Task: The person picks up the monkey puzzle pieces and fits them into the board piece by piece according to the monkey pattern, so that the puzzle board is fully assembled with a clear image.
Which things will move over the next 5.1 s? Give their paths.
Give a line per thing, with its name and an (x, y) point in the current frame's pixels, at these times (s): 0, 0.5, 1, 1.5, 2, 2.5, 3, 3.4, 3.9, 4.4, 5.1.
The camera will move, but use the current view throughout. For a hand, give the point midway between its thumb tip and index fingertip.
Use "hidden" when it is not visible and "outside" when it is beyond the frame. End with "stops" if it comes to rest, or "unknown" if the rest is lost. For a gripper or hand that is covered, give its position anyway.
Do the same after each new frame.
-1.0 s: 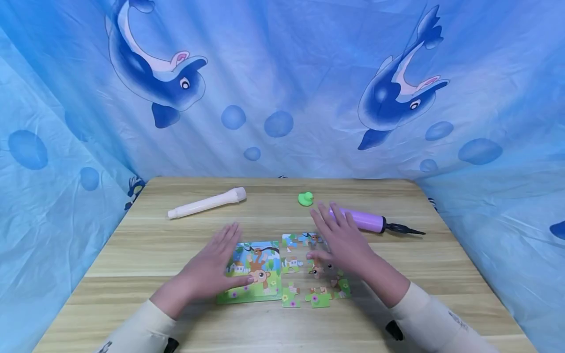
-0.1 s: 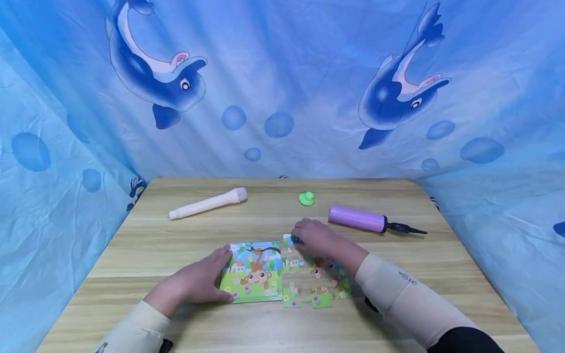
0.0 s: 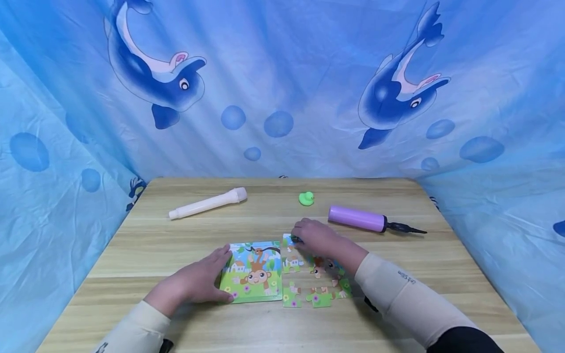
sky and leaves corner puzzle piece: (291, 240) (282, 240) (267, 250) (255, 250) (247, 250) (242, 250) stops
branch and monkey tail puzzle piece: (309, 237) (309, 237) (309, 237) (309, 237) (309, 237) (309, 237) (309, 237) (309, 237) (307, 238) (300, 241) (271, 244)
right hand: (289, 245) (282, 245) (264, 261) (256, 267) (243, 269) (243, 269) (235, 271) (255, 250) (302, 242) (296, 244) (267, 249)

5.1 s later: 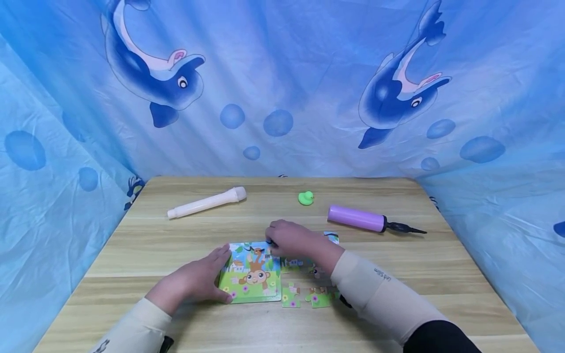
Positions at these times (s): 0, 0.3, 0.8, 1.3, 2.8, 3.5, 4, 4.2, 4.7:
branch and monkey tail puzzle piece: (270, 244) (253, 249) (251, 250) (250, 252) (254, 251) stops
sky and branch corner puzzle piece: (332, 237) (332, 237) (332, 237) (332, 237) (331, 237) (327, 239) (299, 240) (285, 243) (268, 250)
right hand: (267, 249) (252, 257) (245, 257) (240, 257) (321, 238) (320, 244) (291, 244) (278, 248) (261, 256)

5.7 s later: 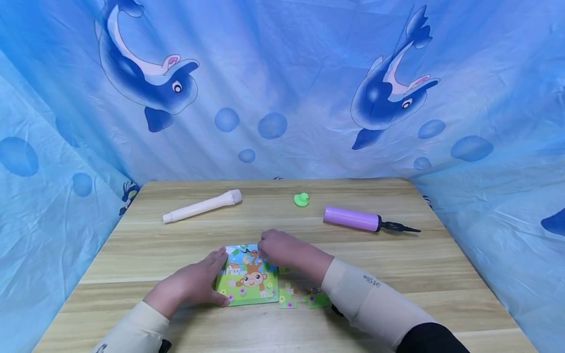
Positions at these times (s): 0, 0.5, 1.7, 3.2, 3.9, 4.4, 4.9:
little house puzzle piece: hidden (287, 267) (283, 262) (233, 272) stops
right hand: (255, 257) (277, 263) (274, 261) (231, 289) (228, 277) (231, 282) (231, 283)

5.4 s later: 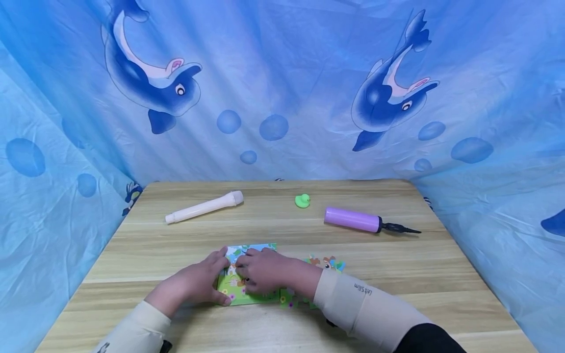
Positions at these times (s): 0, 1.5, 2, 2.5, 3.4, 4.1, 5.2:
monkey face puzzle piece: (315, 262) (315, 262) (315, 262) (311, 270) (275, 270) (251, 274) (250, 273)
right hand: (234, 285) (255, 268) (302, 255) (308, 273) (274, 273) (248, 279) (241, 290)

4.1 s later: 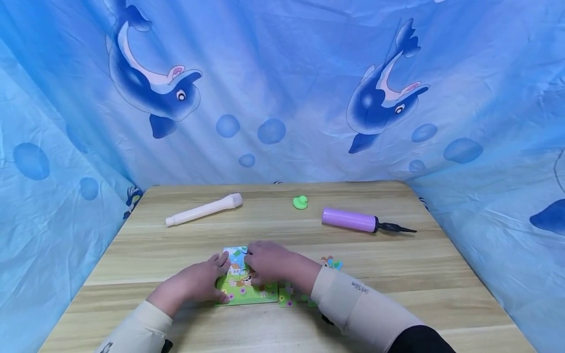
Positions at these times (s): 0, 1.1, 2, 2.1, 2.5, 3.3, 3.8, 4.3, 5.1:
monkey ear and tree puzzle piece: (332, 263) (332, 263) (332, 263) (332, 263) (332, 263) (323, 264) (302, 262) (265, 272) (264, 270)
right hand: (247, 278) (241, 289) (256, 275) (268, 266) (312, 255) (317, 264) (298, 264) (258, 273) (252, 276)

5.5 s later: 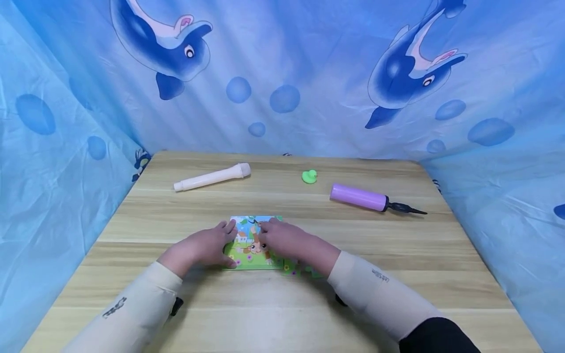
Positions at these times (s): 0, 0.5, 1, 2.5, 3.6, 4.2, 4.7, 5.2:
square monkey puzzle board: (256, 242) (256, 242) (256, 242) (271, 230) stops
green flowered corner puzzle piece: (292, 267) (292, 267) (293, 265) (261, 243) (254, 248) stops
grass and monkey chin puzzle piece: (316, 274) (316, 274) (316, 274) (316, 274) (316, 274) (316, 274) (316, 270) (306, 267)
right hand: (259, 248) (266, 250) (292, 275) (257, 234) (250, 252) (259, 246) (308, 271) (302, 267)

